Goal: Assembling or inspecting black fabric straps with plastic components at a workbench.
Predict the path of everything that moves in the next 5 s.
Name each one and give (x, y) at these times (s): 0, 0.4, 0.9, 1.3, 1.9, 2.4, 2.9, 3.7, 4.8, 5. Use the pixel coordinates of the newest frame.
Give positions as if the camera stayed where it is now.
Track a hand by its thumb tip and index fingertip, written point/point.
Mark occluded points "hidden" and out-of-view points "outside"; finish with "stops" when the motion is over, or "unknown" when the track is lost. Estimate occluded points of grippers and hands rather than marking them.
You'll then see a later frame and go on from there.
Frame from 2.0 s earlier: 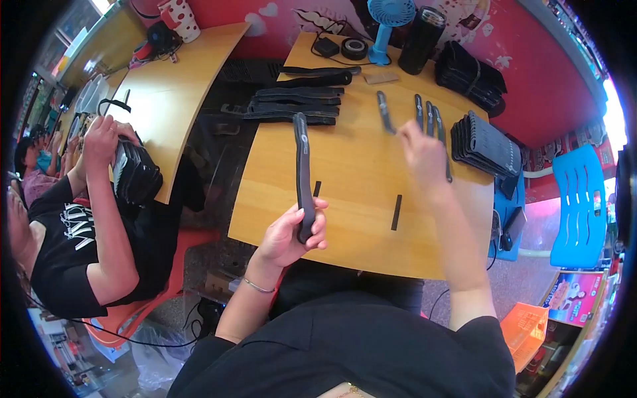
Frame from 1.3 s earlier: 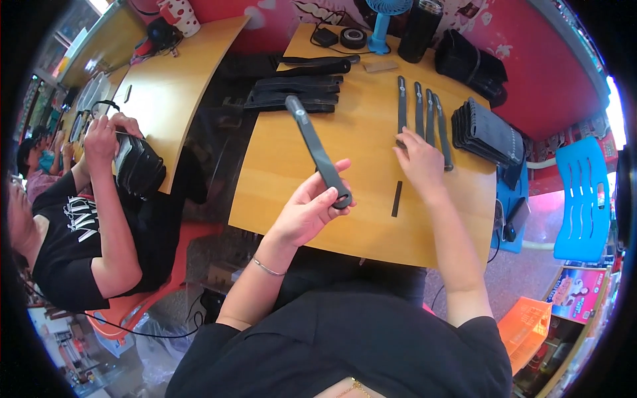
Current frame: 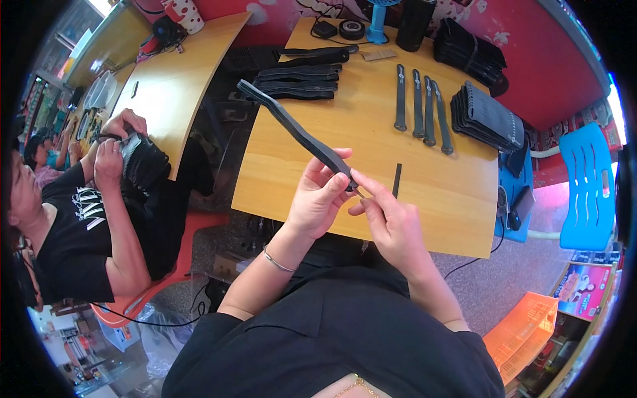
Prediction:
stack of black fabric straps: (299, 134) (284, 130) (270, 133) (290, 104) (343, 87) (364, 122) (378, 132) (390, 186) (374, 144) (387, 175)
small metal pick tool: (364, 198) (359, 195) (354, 193) (357, 184) (360, 171) (362, 192) (391, 182) (443, 165) (386, 205) (440, 164)
left hand: (345, 173)/(347, 147) (351, 180)/(344, 148) (348, 177)/(336, 148) (348, 169)/(332, 133) (345, 169)/(338, 166) (338, 184)/(341, 170) (357, 178)/(371, 167) (355, 214)/(364, 206) (368, 195)/(386, 171) (357, 215)/(376, 205)
right hand: (366, 200)/(359, 169) (366, 199)/(357, 171) (360, 190)/(351, 164) (352, 182)/(344, 164) (363, 178)/(355, 159) (363, 191)/(354, 179) (364, 193)/(365, 173) (429, 157)/(424, 161) (379, 195)/(373, 183) (424, 152)/(416, 150)

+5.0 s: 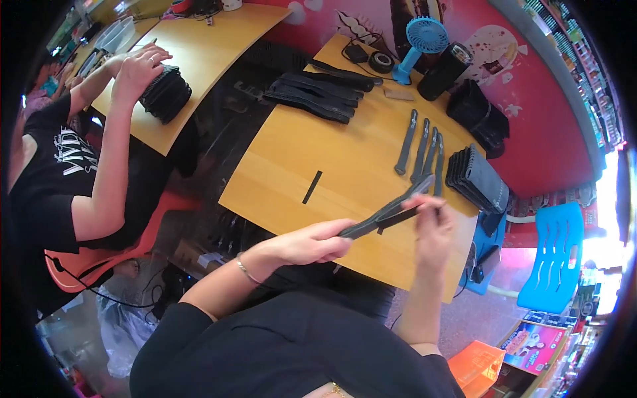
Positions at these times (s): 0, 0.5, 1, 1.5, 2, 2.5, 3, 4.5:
stack of black fabric straps: (386, 211) (289, 183) (305, 166) (315, 166) (318, 161) (310, 164) (299, 162) (368, 169)
black fabric strap with white logo: (396, 218) (444, 89) (386, 134) (392, 129) (396, 136) stops
small metal pick tool: (438, 214) (494, 113) (461, 146) (417, 185) (366, 224) (359, 231) (359, 230) hidden
left hand: (350, 241)/(368, 235) (272, 215)/(292, 223) (303, 198)/(324, 193) (321, 204)/(338, 185) (343, 195)/(350, 167) (343, 204)/(346, 171) (348, 209)/(346, 183) (366, 226)/(358, 216)
right hand: (427, 200)/(421, 196) (480, 108)/(478, 100) (377, 177)/(385, 157) (384, 159)/(394, 144) (370, 226)/(370, 198) (362, 234)/(367, 211) (365, 232)/(370, 210) (373, 236)/(373, 222)

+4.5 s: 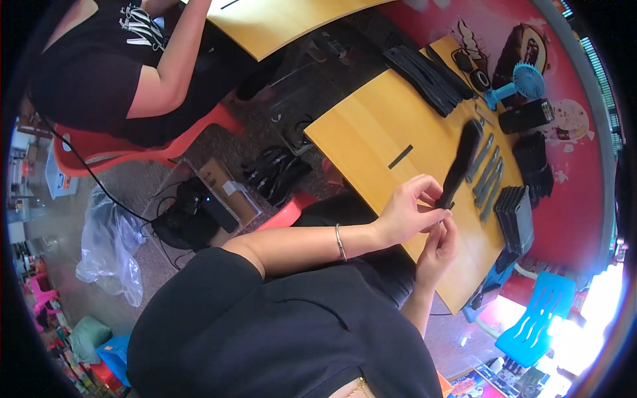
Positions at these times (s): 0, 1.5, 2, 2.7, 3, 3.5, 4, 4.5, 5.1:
stack of black fabric straps: (462, 162) (420, 131) (422, 127) (421, 132) (424, 130) (430, 129) (432, 125) (431, 136) (458, 149)
left hand: (446, 210)/(441, 199) (441, 193)/(439, 181) (438, 189)/(438, 176) (430, 182)/(435, 174) (431, 182)/(434, 176) (433, 181)/(435, 174) (437, 185)/(436, 173) (431, 187)/(427, 181) (433, 196)/(434, 190)
right hand: (436, 223)/(442, 211) (437, 212)/(445, 195) (432, 211)/(439, 195) (439, 212)/(443, 194) (437, 215)/(442, 196) (437, 211)/(444, 194) (434, 210)/(441, 193) (436, 207)/(441, 194) (437, 209)/(442, 200)

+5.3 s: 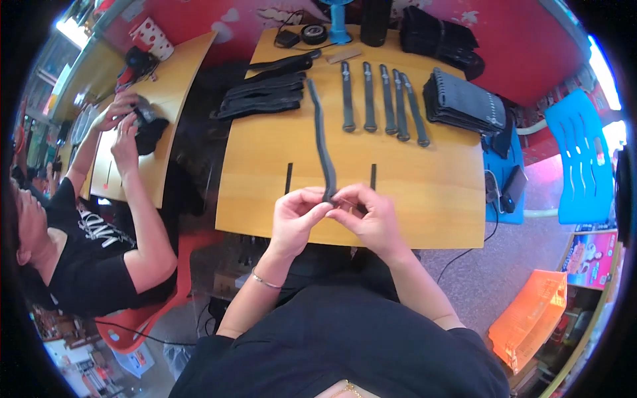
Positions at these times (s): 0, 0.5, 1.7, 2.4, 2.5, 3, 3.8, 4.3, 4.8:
stack of black fabric straps: (320, 141) (329, 147) (337, 150) (294, 159) (289, 158) (264, 165) (255, 179) (249, 213) (251, 220)
small metal pick tool: (344, 199) (354, 203) hidden (349, 212) (348, 212) (339, 212) hidden hidden hidden
left hand: (329, 203)/(327, 198) (327, 208)/(330, 204) (331, 207)/(330, 207) (325, 202)/(319, 199) (324, 205)/(318, 200) (327, 210)/(318, 204) (325, 204)/(307, 175) (327, 196)/(313, 176) (326, 197)/(313, 177)
right hand: (336, 206)/(341, 195) (336, 209)/(342, 202) (344, 210)/(346, 205) (361, 216)/(348, 197) (354, 219)/(345, 195) (348, 218)/(339, 193) (354, 214)/(337, 193) (353, 208)/(337, 185) (346, 209)/(335, 183)

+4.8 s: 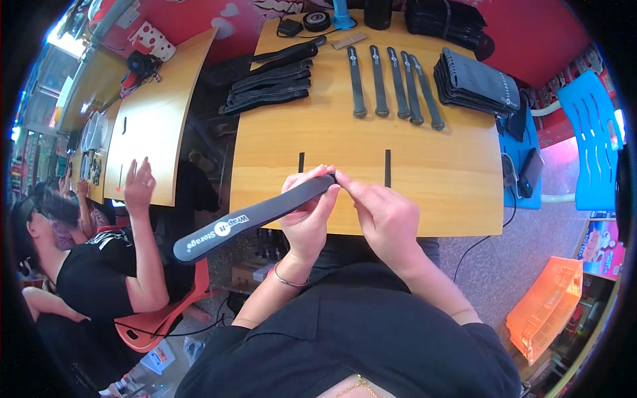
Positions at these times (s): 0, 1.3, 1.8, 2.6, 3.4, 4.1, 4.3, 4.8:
stack of black fabric straps: (261, 214) (287, 123) (312, 129) (296, 127) (317, 155) (337, 215) (252, 196) (249, 164)
black fabric strap with white logo: hidden hidden hidden hidden hidden (431, 120) (467, 2) (338, 41)
small metal pick tool: hidden (356, 184) (368, 188) (377, 174) (442, 109) (498, 49) (453, 36) (366, 29)
left hand: (338, 187)/(324, 166) (342, 176)/(329, 152) (340, 186)/(332, 187) (351, 182)/(344, 187) (352, 213)/(340, 214) (294, 260)/(282, 257) (248, 250)/(243, 251) (260, 217)/(254, 215)
right hand: (359, 198)/(346, 171) (356, 186)/(345, 171) (347, 202)/(353, 179) (358, 179)/(358, 177) (349, 226)/(343, 190) (486, 50)/(476, 59) outside (371, 28)/(375, 25)

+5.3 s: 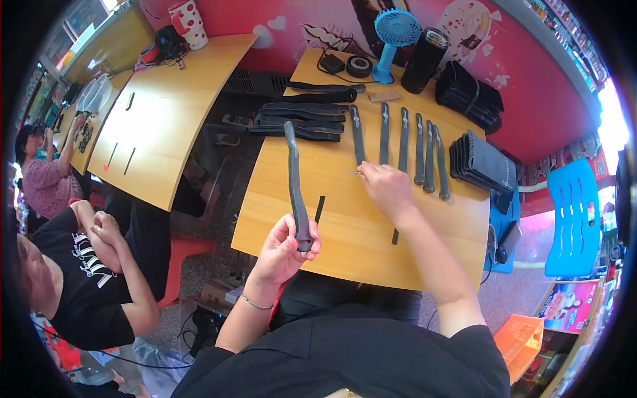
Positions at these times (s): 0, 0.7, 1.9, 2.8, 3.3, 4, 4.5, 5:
stack of black fabric straps: (296, 186) (323, 195) (310, 207) (309, 182) (372, 167) (363, 187) (368, 192) (396, 235)
small metal pick tool: (356, 173) hidden (382, 258) hidden hidden hidden (391, 250) (448, 232)
left hand: (295, 236)/(294, 236) (340, 242)/(329, 231) (365, 243)/(358, 217) (367, 241)/(354, 216) (364, 235)/(364, 209) (361, 241)/(355, 229) (366, 242)/(373, 247) (348, 276)/(336, 280)
right hand: (366, 174)/(368, 167) (349, 251)/(350, 228) (391, 261)/(387, 242) (381, 248)/(374, 227) (376, 246)/(372, 225) (379, 252)/(370, 235) (374, 255)/(376, 240) (423, 235)/(426, 238)

